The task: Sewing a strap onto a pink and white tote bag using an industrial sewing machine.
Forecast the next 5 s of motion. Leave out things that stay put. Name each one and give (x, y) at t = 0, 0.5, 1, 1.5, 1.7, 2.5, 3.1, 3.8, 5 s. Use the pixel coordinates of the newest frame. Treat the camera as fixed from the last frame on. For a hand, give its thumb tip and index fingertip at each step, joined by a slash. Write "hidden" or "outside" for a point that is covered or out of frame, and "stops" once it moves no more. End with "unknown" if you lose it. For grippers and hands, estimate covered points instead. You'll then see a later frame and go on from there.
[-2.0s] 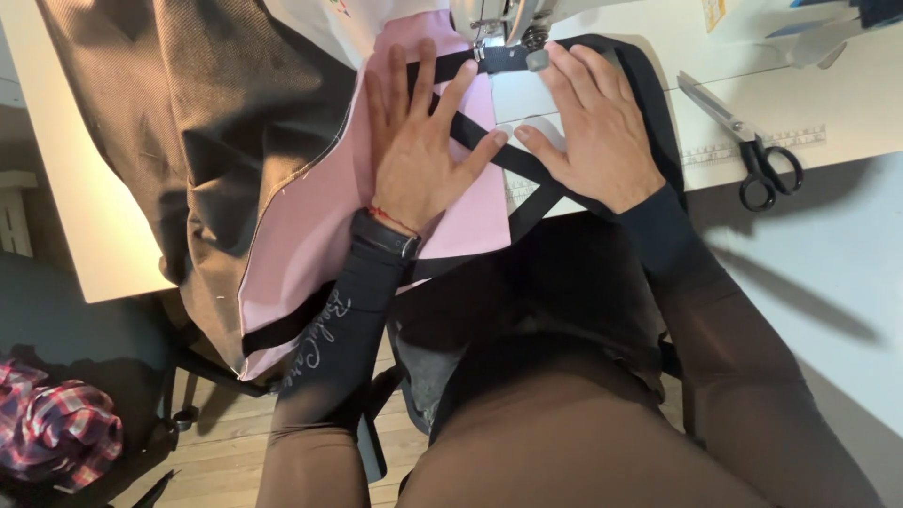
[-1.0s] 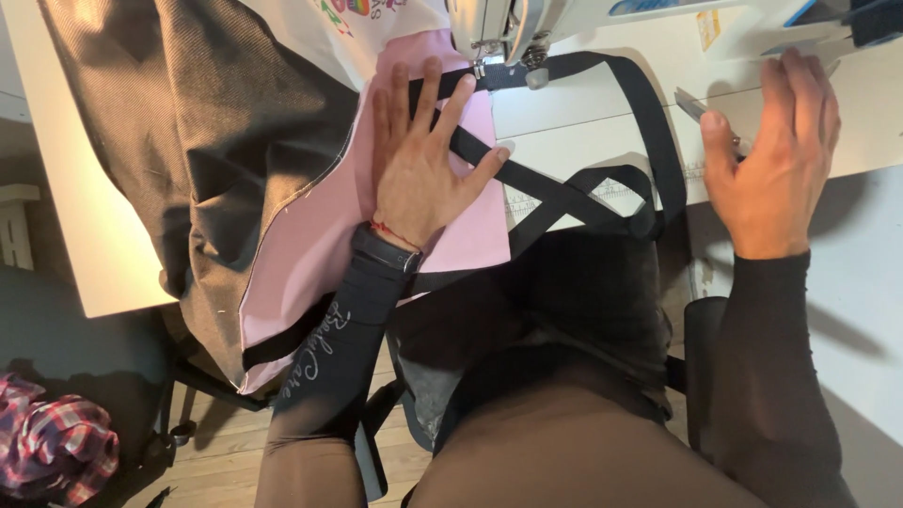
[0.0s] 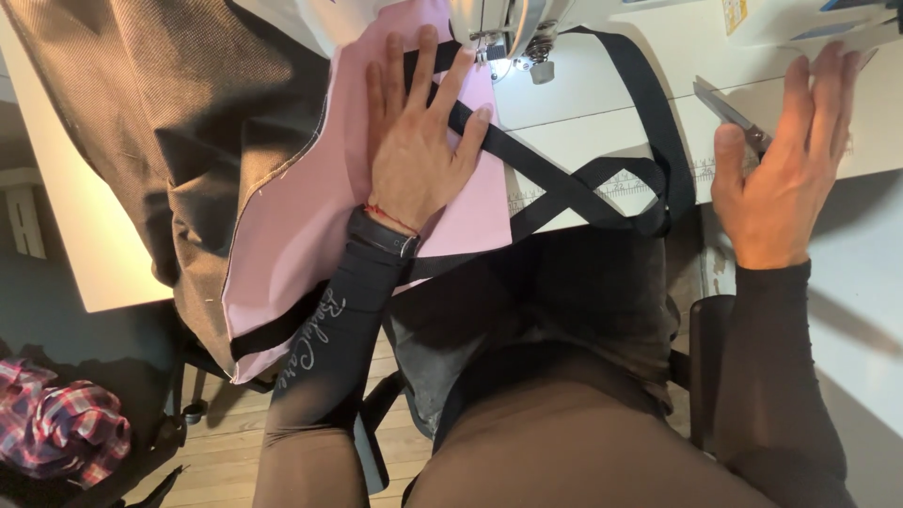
right hand: (717, 128)/(797, 70) (724, 122)/(799, 60) (716, 128)/(804, 56) (723, 123)/(797, 58) (722, 127)/(806, 52) (706, 130)/(791, 67) (703, 145)/(775, 77) (708, 129)/(790, 61) (701, 129)/(783, 63)

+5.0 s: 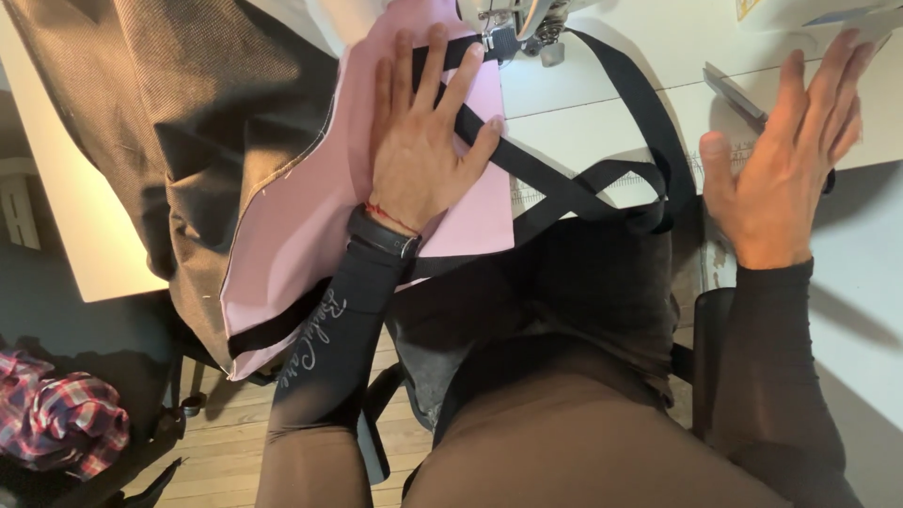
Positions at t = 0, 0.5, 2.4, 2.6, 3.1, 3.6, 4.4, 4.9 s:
pink, white and grey tote bag with black straps: (308, 168) (307, 164) (245, 178) (204, 188) (155, 197) (168, 194) (180, 183) (175, 181)
black-handled scissors: (758, 119) (758, 119) (758, 119) (758, 119) (729, 164) (496, 212) (370, 152) (391, 181)
left hand: (497, 123)/(475, 47) (496, 116)/(477, 41) (449, 159)/(435, 86) (408, 191)/(399, 119) (342, 232)/(345, 170) (349, 224)/(327, 162) (345, 208)/(328, 164) (342, 205)/(324, 170)
right hand: (709, 129)/(796, 59) (708, 138)/(788, 70) (901, 103)/(901, 74) (812, 137)/(826, 123) (775, 211)/(796, 191) (584, 247)/(586, 253) (496, 194)/(513, 243) (503, 186)/(516, 242)

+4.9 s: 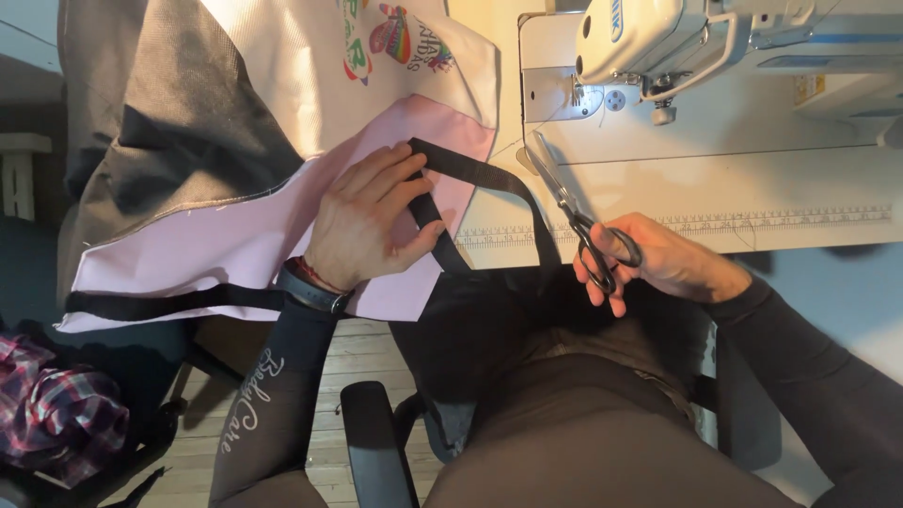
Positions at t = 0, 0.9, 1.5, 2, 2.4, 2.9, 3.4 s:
pink, white and grey tote bag with black straps: (279, 172) (287, 162) (304, 158) (301, 160) (299, 159) (302, 156) (299, 163)
black-handled scissors: (576, 216) (569, 215) (571, 212) (567, 215) (602, 231) (593, 236) (570, 215)
left hand: (433, 219)/(423, 183) (482, 197)/(478, 147) (486, 180)/(472, 177) (473, 183)/(459, 180) stops
right hand: (602, 226)/(587, 277) (591, 236)/(588, 281) (576, 243)/(589, 277) (591, 238)/(588, 278) (614, 257)/(620, 293) (632, 256)/(621, 298) (577, 243)/(593, 272)

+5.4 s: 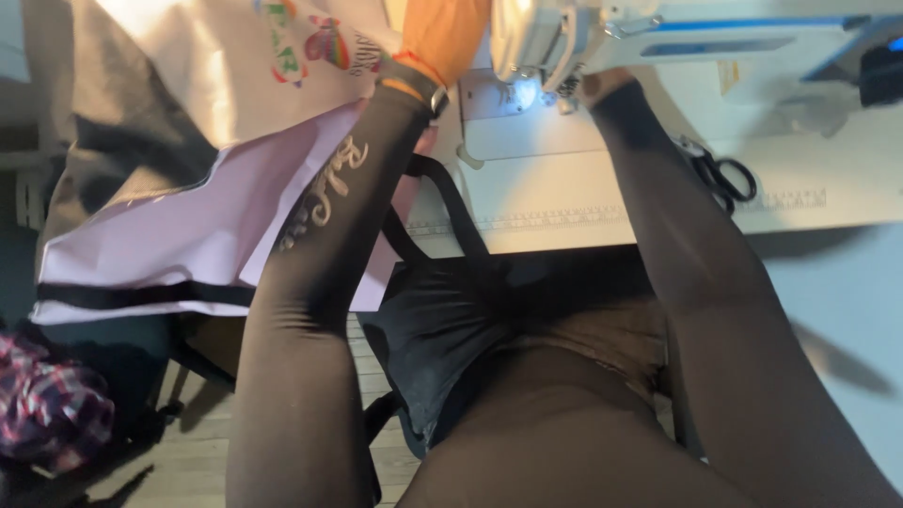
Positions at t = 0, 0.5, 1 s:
pink, white and grey tote bag with black straps: (233, 162) (233, 162) (245, 195)
left hand: (487, 7)/(486, 3) (228, 238)/(198, 225) (142, 192)/(124, 190)
right hand: (577, 74)/(575, 39) (509, 243)/(501, 215) (429, 183)/(459, 163)

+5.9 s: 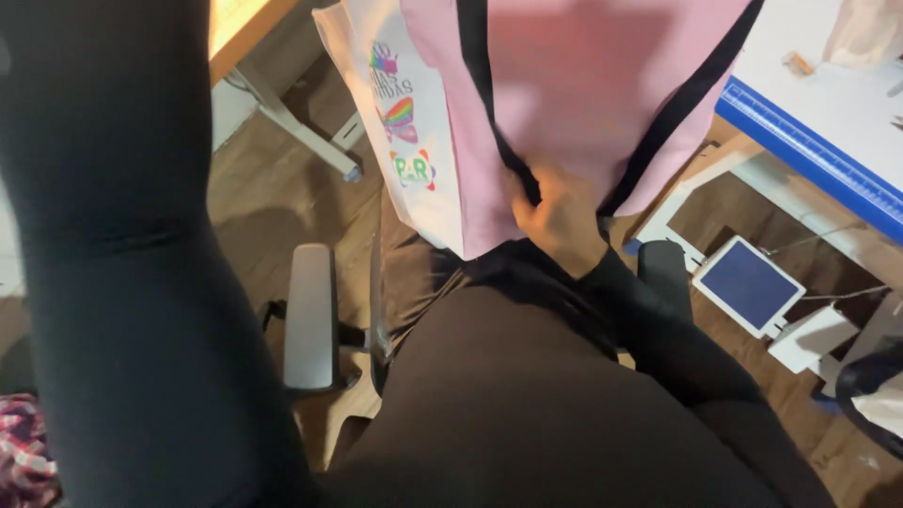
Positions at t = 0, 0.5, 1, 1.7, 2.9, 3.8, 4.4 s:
pink, white and grey tote bag with black straps: (543, 106) (508, 110) (400, 136) (366, 208) (484, 220) (467, 246) (481, 252)
right hand: (508, 178)/(522, 176) (510, 204)/(519, 158) (542, 179)/(536, 169) (536, 204)/(544, 228) (649, 205)/(647, 215) (549, 181)/(619, 189) (584, 155)/(632, 168)

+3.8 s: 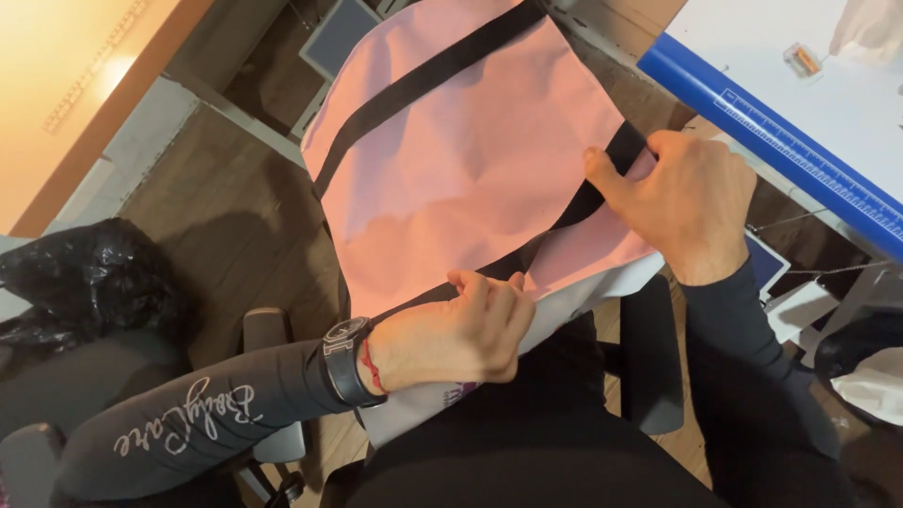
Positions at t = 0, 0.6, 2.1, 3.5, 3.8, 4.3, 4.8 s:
pink, white and grey tote bag with black straps: (473, 205) (468, 201) (519, 172) (521, 195) (518, 185) (534, 181) (580, 239)
left hand: (486, 300)/(502, 265) (367, 258)/(351, 257) (320, 315)/(322, 294) (278, 291)/(289, 274) (289, 286)/(303, 272) (294, 248)/(307, 246) (723, 304)/(733, 269)
right hand: (586, 158)/(650, 192) (632, 140)/(671, 174) (690, 218)/(686, 146) (675, 247)/(674, 252) (679, 254)/(664, 254) (689, 281)/(666, 280) (678, 294)/(658, 296)

